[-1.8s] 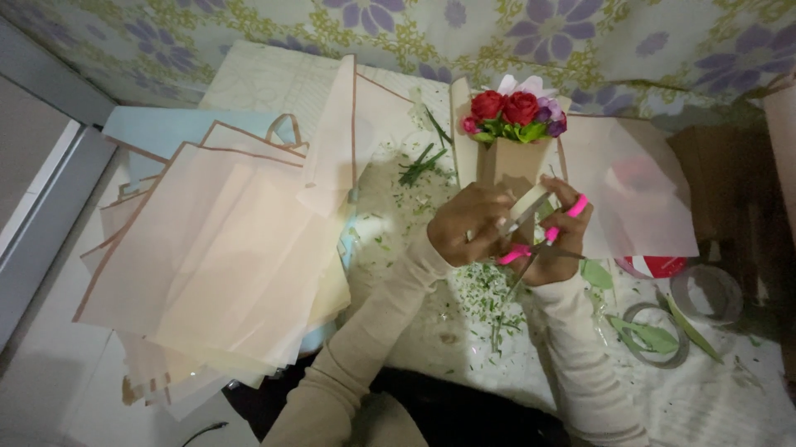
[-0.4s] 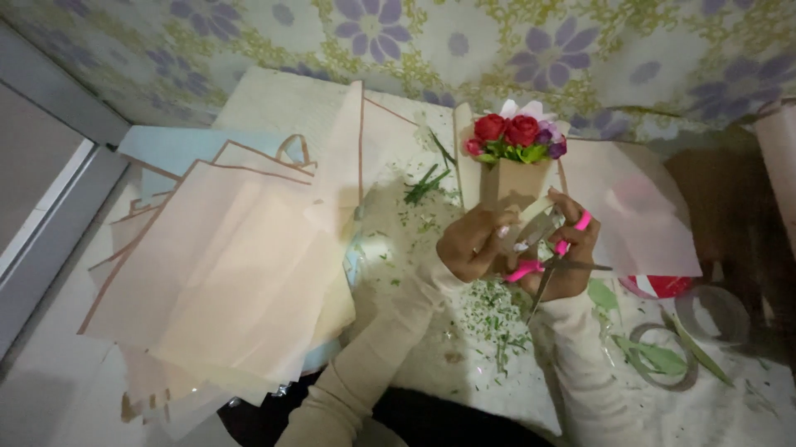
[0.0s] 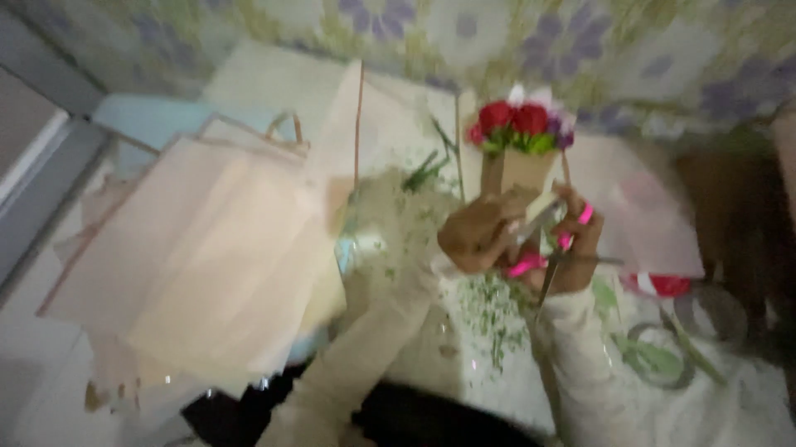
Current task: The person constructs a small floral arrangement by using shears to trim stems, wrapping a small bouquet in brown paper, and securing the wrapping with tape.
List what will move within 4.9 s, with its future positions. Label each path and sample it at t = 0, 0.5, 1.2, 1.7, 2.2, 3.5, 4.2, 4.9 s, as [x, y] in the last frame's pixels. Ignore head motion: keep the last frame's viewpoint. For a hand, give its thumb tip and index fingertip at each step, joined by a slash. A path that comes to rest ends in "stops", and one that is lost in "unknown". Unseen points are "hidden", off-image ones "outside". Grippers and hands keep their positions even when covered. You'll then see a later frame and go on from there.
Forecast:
pink-handled scissors: [555, 257] [557, 254] [566, 255] [559, 256] [561, 259] [582, 257] [587, 259] [605, 255]
roll of clear yellowish tape: [536, 214] [539, 217] [551, 214] [547, 210] [552, 216] [559, 207] [566, 207] [573, 207]
left hand: [508, 228]/[524, 222] [510, 236]/[520, 253] [518, 236]/[538, 206] [524, 236]/[535, 216] [531, 241]/[548, 216] [527, 233]/[546, 222] [527, 230]/[551, 220] [506, 200]/[496, 201]
right hand: [505, 237]/[556, 231] [508, 258]/[557, 227] [508, 234]/[563, 229] [509, 236]/[563, 233] [516, 223]/[569, 226] [527, 223]/[569, 227] [528, 233]/[579, 226] [532, 228]/[591, 209]

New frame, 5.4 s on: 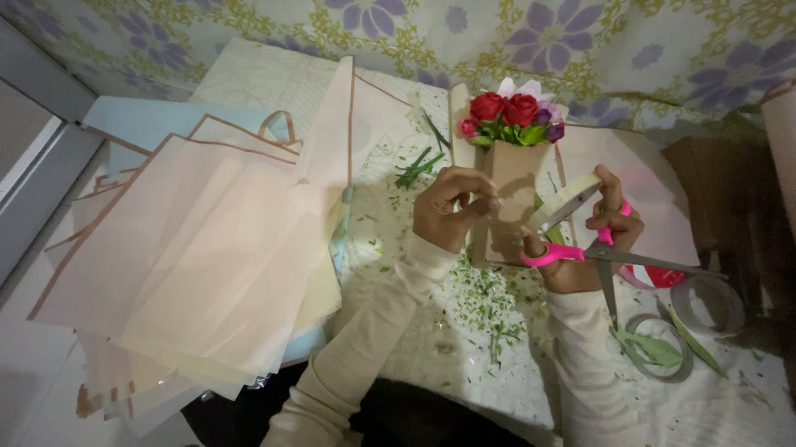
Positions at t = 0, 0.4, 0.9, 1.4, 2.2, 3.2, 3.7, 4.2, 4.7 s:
pink-handled scissors: [597, 251] [598, 251] [599, 249] [598, 248] [599, 246] [619, 243] [607, 249] [633, 255] [602, 249]
roll of clear yellowish tape: [563, 204] [562, 204] [561, 204] [559, 203] [558, 202] [542, 245] [527, 257] [549, 265] [521, 265]
left hand: [498, 197]/[495, 195] [492, 186]/[494, 185] [494, 187]/[501, 179] [486, 186]/[486, 182] [486, 186]/[484, 175] [486, 192]/[493, 168] [507, 202]/[505, 176] [495, 202]/[494, 188] [497, 212]/[495, 187]
right hand: [520, 224]/[582, 195] [510, 236]/[583, 203] [508, 231]/[587, 204] [509, 242]/[586, 214] [507, 238]/[581, 194] [524, 228]/[575, 217] [509, 255]/[551, 223] [551, 291]/[569, 235] [553, 314]/[555, 242]

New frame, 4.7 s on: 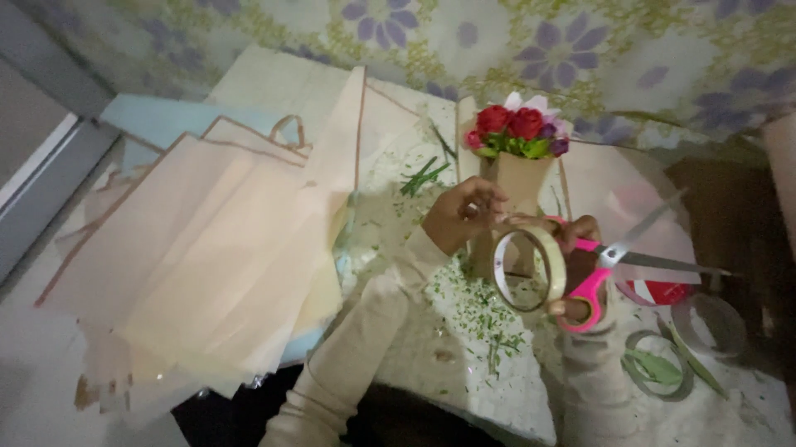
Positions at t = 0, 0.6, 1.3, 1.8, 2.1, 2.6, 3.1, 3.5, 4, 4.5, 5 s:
pink-handled scissors: [608, 256] [637, 244] [605, 240] [626, 238] [660, 243] [627, 237] [627, 233] stops
roll of clear yellowish tape: [529, 269] [593, 261] [531, 262] [555, 265] [595, 266] [570, 247] [568, 242] [562, 243] stops
left hand: [506, 218]/[504, 194] [493, 212]/[490, 203] [501, 212]/[502, 198] [498, 203]/[492, 189] [507, 198]/[515, 180] [458, 239]/[458, 237] [418, 269]/[432, 262] [431, 256]/[436, 257] [433, 247]/[438, 256] [436, 246]/[441, 258] [444, 252]/[439, 246]
right hand: [559, 318]/[562, 248] [646, 307]/[613, 226] [559, 300]/[564, 233] [587, 306]/[571, 235] [611, 285]/[584, 208] [623, 265]/[582, 208] [613, 262]/[578, 220] [605, 264]/[586, 220] [606, 265]/[555, 204] [606, 264]/[566, 211] [603, 263]/[573, 215]

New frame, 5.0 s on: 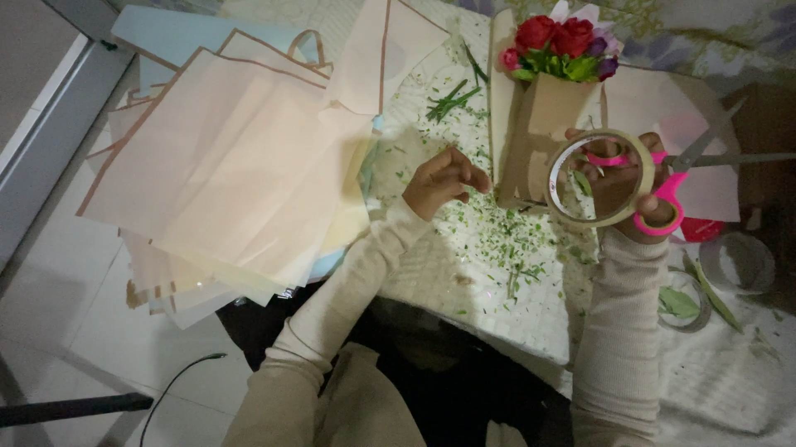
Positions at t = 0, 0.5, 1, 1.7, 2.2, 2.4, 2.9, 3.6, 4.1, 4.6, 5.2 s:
pink-handled scissors: [678, 164] [678, 164] [675, 165] [684, 172] [685, 171] [683, 171] [674, 212] [630, 224] [633, 215] [625, 224] [625, 222]
roll of clear yellowish tape: [599, 178] [601, 176] [601, 178] [605, 182] [606, 183] [604, 184] [598, 170] [598, 169] [591, 165] [591, 167] [600, 160]
left hand: [467, 186]/[462, 179] [468, 188]/[457, 171] [455, 183]/[465, 174] [431, 205]/[451, 201] [423, 215]/[446, 207] [449, 194]/[470, 186] [604, 144]/[602, 142] [502, 132]/[504, 127] [448, 161]/[460, 147] [537, 122]/[543, 147] [586, 182]/[614, 169]
right hand: [644, 202]/[619, 147] [645, 202]/[623, 153] [646, 201]/[603, 141] [651, 209]/[623, 152] [652, 206]/[605, 136] [653, 208]/[628, 145] [576, 217]/[648, 181] [562, 195]/[638, 182] [537, 191]/[625, 171] [545, 202]/[622, 189] [560, 196]/[620, 188]

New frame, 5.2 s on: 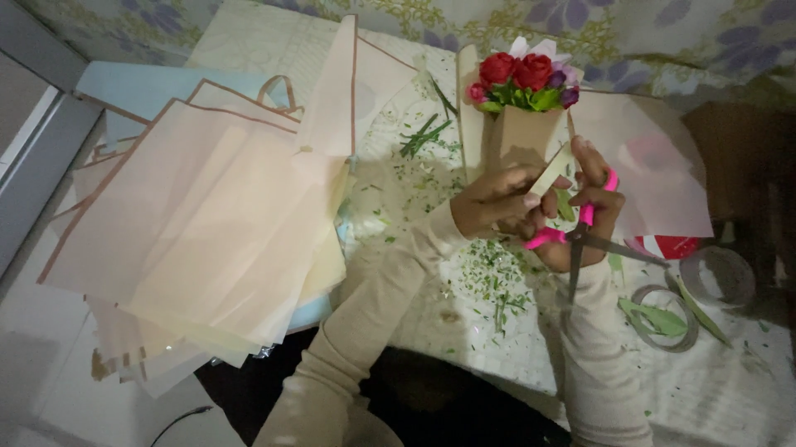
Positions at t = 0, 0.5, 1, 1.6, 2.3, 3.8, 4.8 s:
pink-handled scissors: [578, 236] [577, 234] [585, 233] [568, 239] [574, 238] [631, 238] [655, 196]
roll of clear yellowish tape: [550, 178] [556, 174] [559, 179] [549, 182] [551, 183] [564, 174] [568, 159]
left hand: [539, 200]/[565, 185] [542, 194]/[549, 204] [542, 205]/[565, 201] [530, 204]/[543, 214] [526, 203]/[541, 211] [536, 211]/[561, 194] [526, 187]/[547, 191]
right hand: [516, 215]/[571, 203] [509, 203]/[579, 204] [521, 210]/[586, 203] [517, 222]/[574, 206] [519, 222]/[576, 208] [542, 236]/[613, 194] [593, 194]/[609, 192]

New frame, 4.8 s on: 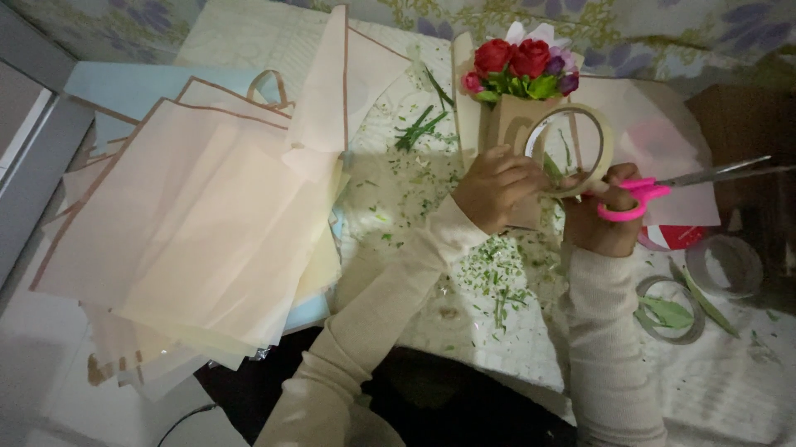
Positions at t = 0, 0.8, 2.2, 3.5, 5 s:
pink-handled scissors: [659, 186] [604, 211] [611, 198] [602, 192] [592, 212]
roll of clear yellowish tape: [568, 150] [511, 167] [517, 173] [518, 176] [509, 183]
left hand: [526, 180]/[548, 184] [533, 208]/[497, 117] [531, 213]/[520, 123] [540, 213]/[531, 130] [483, 184]/[478, 114]
right hand: [596, 185]/[612, 183] [540, 213]/[565, 199] [540, 211]/[567, 199] [539, 204]/[562, 194] [524, 231]/[543, 211]

